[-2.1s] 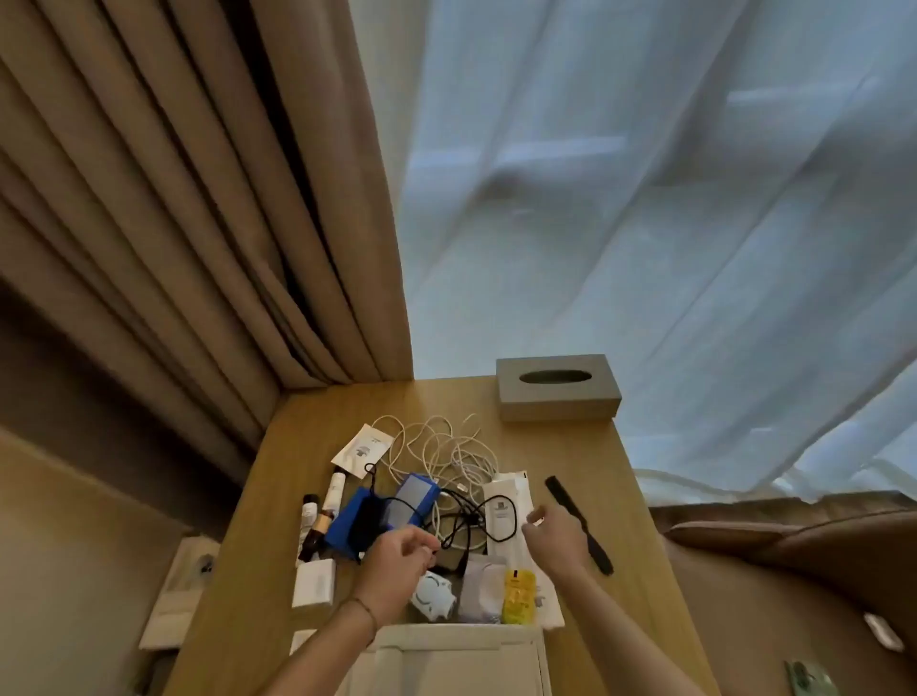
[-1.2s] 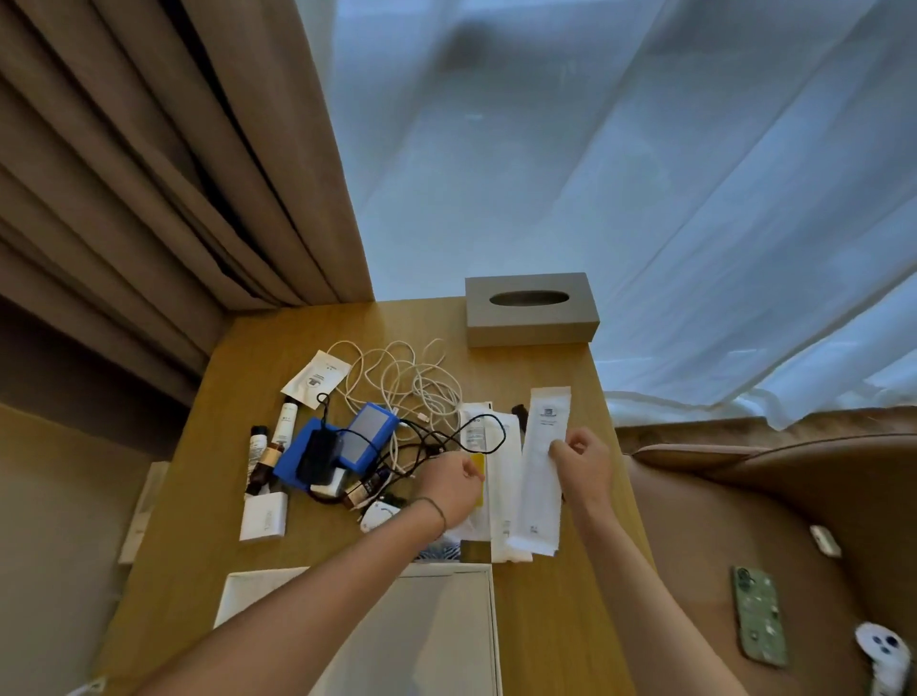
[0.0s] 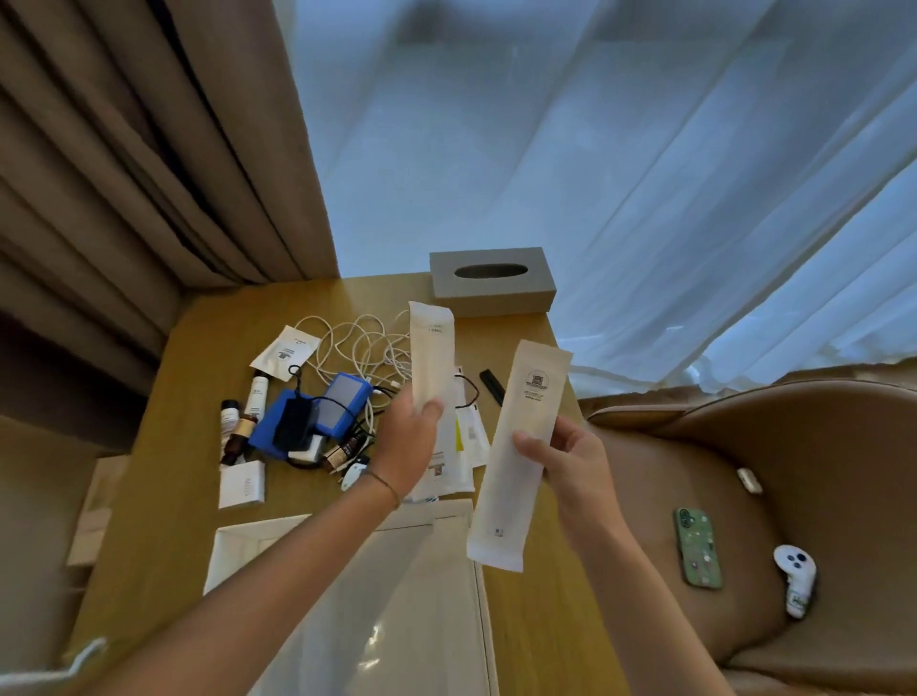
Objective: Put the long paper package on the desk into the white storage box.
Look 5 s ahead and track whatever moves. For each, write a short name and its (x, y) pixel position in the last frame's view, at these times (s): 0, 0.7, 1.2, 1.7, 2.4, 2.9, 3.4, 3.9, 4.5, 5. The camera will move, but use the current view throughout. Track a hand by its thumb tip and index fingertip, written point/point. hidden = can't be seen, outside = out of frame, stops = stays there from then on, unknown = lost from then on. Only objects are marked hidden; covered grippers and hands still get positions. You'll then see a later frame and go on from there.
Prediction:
long white paper package: (519, 455) (363, 617) (359, 630) (359, 627) stops
long white paper package: (433, 395) (221, 521) (229, 582) (355, 621) (406, 620) (402, 635) stops
long white paper package with printed text: (473, 435) (473, 435) (473, 435) (473, 435) (473, 435) (473, 435) (462, 450) (547, 450) (547, 457) (500, 479)
small white sachet with printed text: (448, 389) (448, 389) (448, 389) (448, 389) (448, 389) (448, 389) (448, 389) (466, 434) (468, 446) (436, 396)
left hand: (437, 395)/(438, 381) (219, 519)/(224, 499) (230, 577)/(228, 568) (346, 620)/(358, 602) (405, 611)/(380, 619) (379, 577)/(380, 586) (391, 472)/(400, 475) (463, 451)/(476, 447) (466, 441)/(484, 428) (429, 384)/(427, 400)
right hand: (514, 438)/(518, 415) (361, 595)/(366, 568) (356, 603)/(365, 588) (401, 558)/(407, 582) (439, 500)/(435, 513) (483, 441)/(479, 448) (463, 449)/(467, 454) (545, 479)/(545, 434) (526, 471)/(529, 444) (499, 458)/(483, 452)

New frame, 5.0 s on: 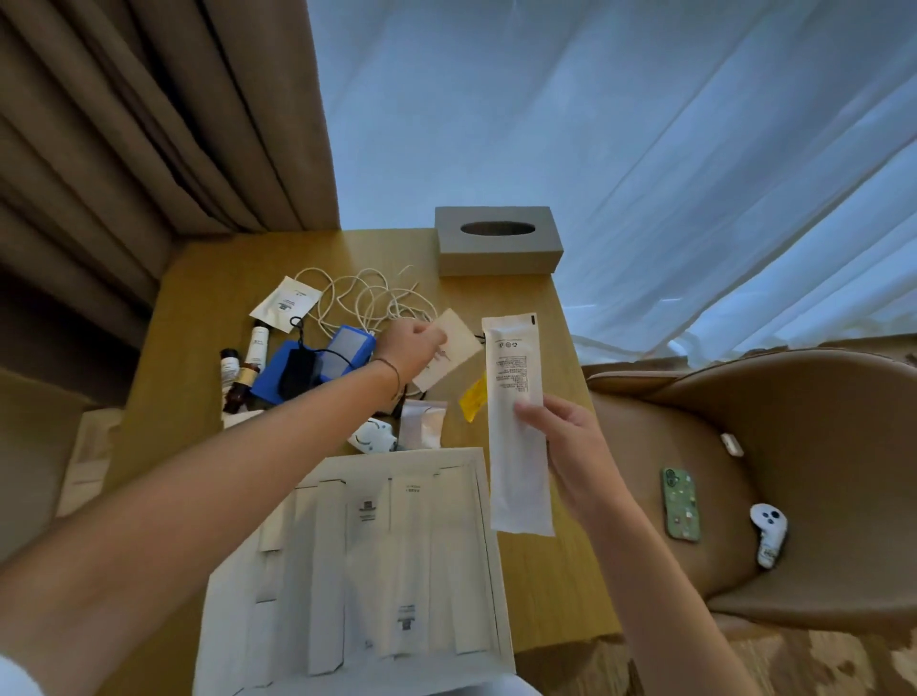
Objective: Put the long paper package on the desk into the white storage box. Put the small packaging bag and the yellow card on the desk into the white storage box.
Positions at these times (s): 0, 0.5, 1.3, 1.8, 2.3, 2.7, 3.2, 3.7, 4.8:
long white paper package with printed text: (517, 425) (424, 560) (426, 574) (426, 585) stops
small white sachet with printed text: (446, 349) (325, 411) (299, 534) (374, 579) (379, 608) stops
small pouch with blue patterned edge: (421, 426) (421, 426) (421, 426) (421, 426) (421, 426) (421, 426) (417, 426) (500, 389) (504, 438)
yellow card: (474, 399) (474, 399) (474, 399) (474, 399) (474, 399) (474, 399) (474, 399) (474, 399) (457, 365)
left hand: (440, 335)/(439, 351) (301, 394)/(301, 390) (283, 520)/(284, 494) (357, 570)/(364, 541) (362, 588)/(362, 560) (382, 520)/(388, 515) (340, 437)/(355, 442) (421, 389)/(430, 394) (451, 369)/(453, 364)
right hand: (516, 405)/(499, 399) (414, 518)/(408, 497) (417, 543)/(415, 550) (428, 518)/(436, 537) (434, 488)/(431, 500) (460, 403)/(453, 408) (414, 414)/(432, 414) (499, 372)/(496, 374) (495, 445)/(495, 405)

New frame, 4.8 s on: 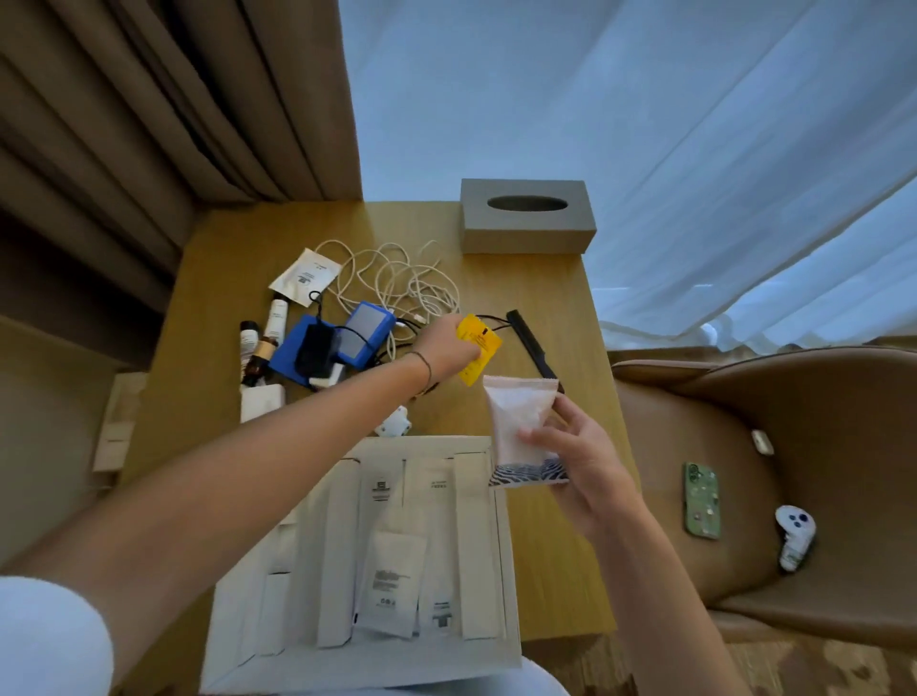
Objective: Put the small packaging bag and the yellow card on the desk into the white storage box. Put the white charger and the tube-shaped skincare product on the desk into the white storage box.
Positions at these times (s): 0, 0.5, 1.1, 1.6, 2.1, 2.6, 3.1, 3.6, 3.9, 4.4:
small pouch with blue patterned edge: (523, 431) (387, 515) (373, 504) stops
yellow card: (477, 349) (321, 401) (302, 515) (397, 509) (437, 495) stops
white rounded gadget with ring mark: (393, 422) (393, 422) (393, 422) (393, 422) (393, 422) (393, 422) (385, 419) (356, 385) (314, 399) (322, 477)
left hand: (471, 352)/(472, 347) (321, 390)/(327, 388) (299, 504)/(308, 503) (391, 508)/(406, 503) (428, 487)/(430, 482) (379, 462)/(389, 452) (221, 401)/(232, 389) (258, 418)/(254, 383) (274, 427)/(284, 387) (266, 412)/(252, 372)
right hand: (513, 437)/(515, 393) (373, 505)/(396, 478) (381, 498)/(391, 496) (458, 476)/(447, 461) (469, 479)/(455, 472) (406, 393)/(392, 394) (370, 418)/(381, 395) (336, 390)/(363, 385) (281, 414)/(307, 394) (301, 486)/(305, 467)

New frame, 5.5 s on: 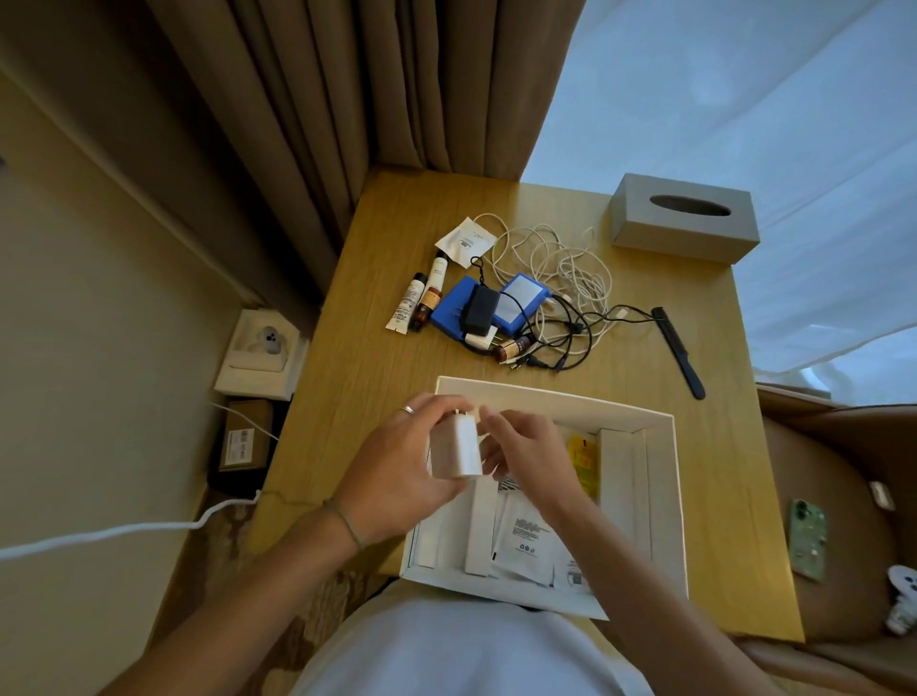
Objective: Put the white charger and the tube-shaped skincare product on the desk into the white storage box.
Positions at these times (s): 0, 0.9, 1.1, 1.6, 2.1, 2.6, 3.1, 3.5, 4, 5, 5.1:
white rectangular charger: (456, 445) (460, 496) stops
small white charger: (480, 337) (480, 337) (480, 337) (480, 337) (480, 337) (474, 334) (486, 307) (481, 321) (482, 374) (448, 545) (452, 541)
white tube with black cap and dense text: (407, 304) (407, 304) (407, 304) (407, 304) (407, 304) (407, 304) (407, 304) (408, 303) (402, 329) (421, 404) (442, 422)
left hand: (474, 479)/(475, 403) (429, 430)/(432, 392) (429, 431)/(432, 392) (423, 382)/(434, 360) (417, 343)/(428, 326) (397, 338)/(407, 328) (393, 307)/(393, 292) (408, 316)/(402, 306) (412, 334)/(398, 309) (434, 395)/(419, 390) (457, 412)/(444, 408)
right hand: (481, 409)/(473, 436) (448, 492)/(475, 503) (446, 482)/(470, 489) (473, 389)/(479, 411) (504, 333)/(497, 323) (488, 331)/(488, 324) (479, 312)/(496, 306) (463, 329)/(476, 305) (462, 377)/(473, 361) (441, 547)/(467, 536) (451, 529)/(474, 540)

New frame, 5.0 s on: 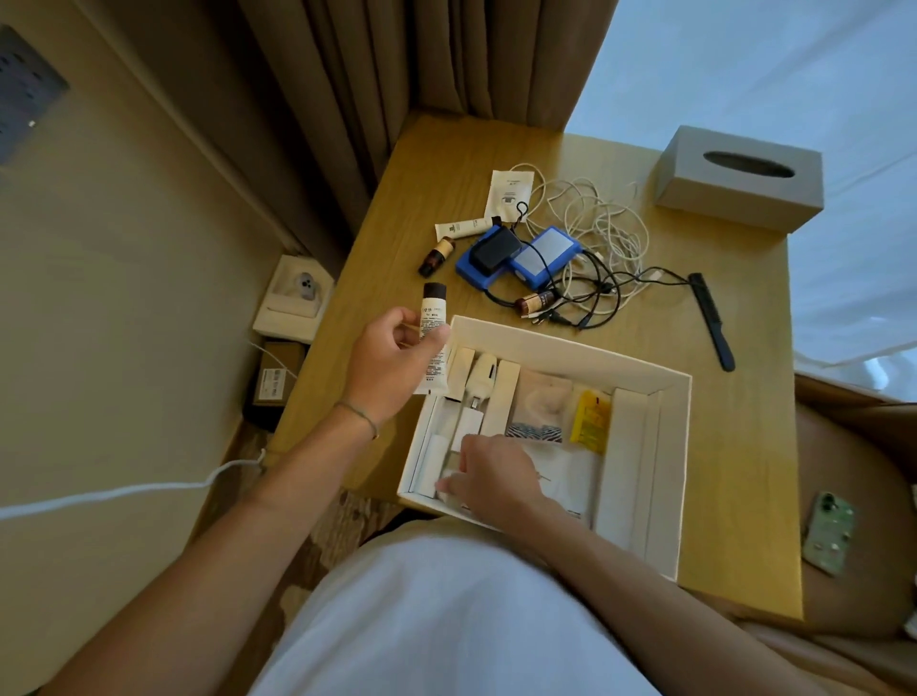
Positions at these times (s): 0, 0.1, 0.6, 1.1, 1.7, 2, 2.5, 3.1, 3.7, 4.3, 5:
white tube with black cap and dense text: (433, 339) (452, 358) (521, 423) (507, 473) stops
white tube with black cap and logo: (466, 228) (466, 228) (466, 228) (466, 228) (466, 228) (466, 228) (458, 232) (450, 224) (502, 247) (529, 475) (523, 481)
small brown bottle with tan label: (436, 257) (436, 257) (436, 257) (436, 257) (436, 257) (440, 248) (432, 239) (408, 259) (460, 245) (501, 354) (509, 464)
left hand: (444, 327)/(431, 323) (465, 346)/(453, 342) (531, 419)/(517, 412) (483, 352)/(497, 348) (433, 259)/(447, 256) (448, 249)/(438, 234) (441, 234)/(436, 223) (409, 241)/(405, 219) (469, 228)/(469, 201) (514, 339)/(517, 316) (531, 454)/(528, 433)
right hand: (441, 479)/(468, 473) (452, 462)/(474, 476) (507, 443)/(514, 432) (503, 478)/(522, 486) (504, 292)/(502, 304) (500, 242)/(491, 250) (477, 217)/(472, 212) (457, 214)/(458, 199) (481, 221)/(493, 208) (515, 464)/(532, 464) (537, 458)/(552, 475)

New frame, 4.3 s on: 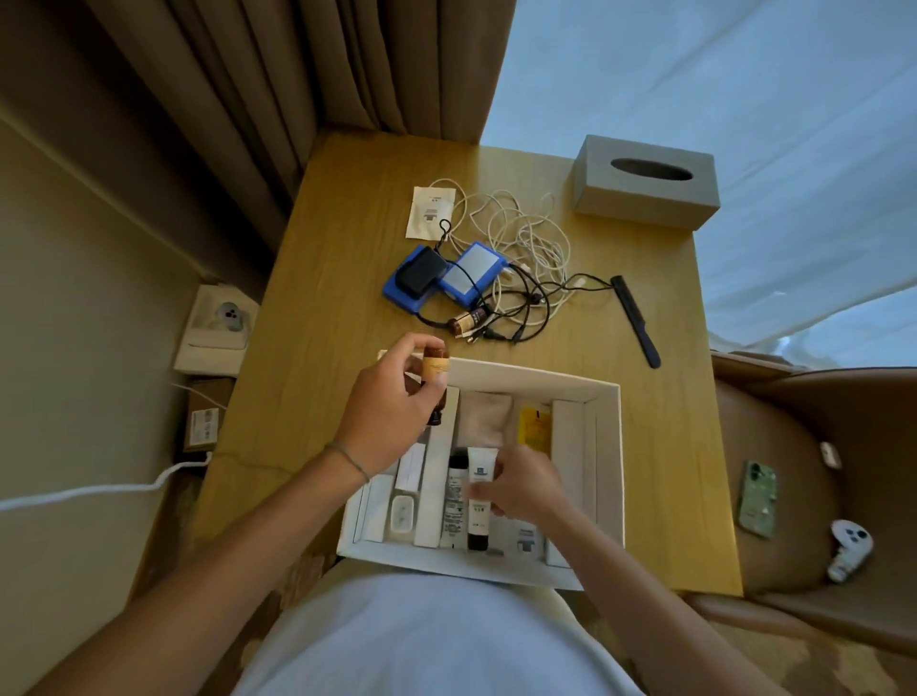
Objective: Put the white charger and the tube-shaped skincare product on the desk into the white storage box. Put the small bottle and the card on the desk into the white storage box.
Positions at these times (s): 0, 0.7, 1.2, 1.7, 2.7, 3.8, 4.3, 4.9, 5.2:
small brown bottle with tan label: (434, 386) (457, 491) (449, 519) stops
small brown bottle with tan label: (468, 320) (468, 320) (468, 320) (468, 320) (477, 317) (345, 250) (372, 264) (463, 383) (480, 428)
small white sachet with logo: (430, 212) (430, 212) (430, 212) (430, 212) (430, 212) (419, 195) (463, 181) (522, 446) (515, 506)
black power adapter with cord: (420, 271) (420, 271) (420, 271) (420, 271) (420, 271) (420, 271) (420, 311) (432, 333) (439, 346)
left hand: (443, 372)/(443, 348) (476, 482)/(471, 461) (463, 489)/(455, 478) (489, 356)/(496, 351) (476, 318)/(486, 291) (349, 238)/(346, 216) (379, 251)/(379, 221) (474, 372)/(473, 346) (490, 421)/(486, 394)
right hand: (462, 492)/(479, 490) (484, 482)/(500, 498) (492, 461)/(496, 477) (520, 353)/(516, 362) (526, 297)/(518, 300) (421, 206)/(443, 171) (461, 172)/(463, 169) (521, 424)/(522, 403) (531, 475)/(524, 475)

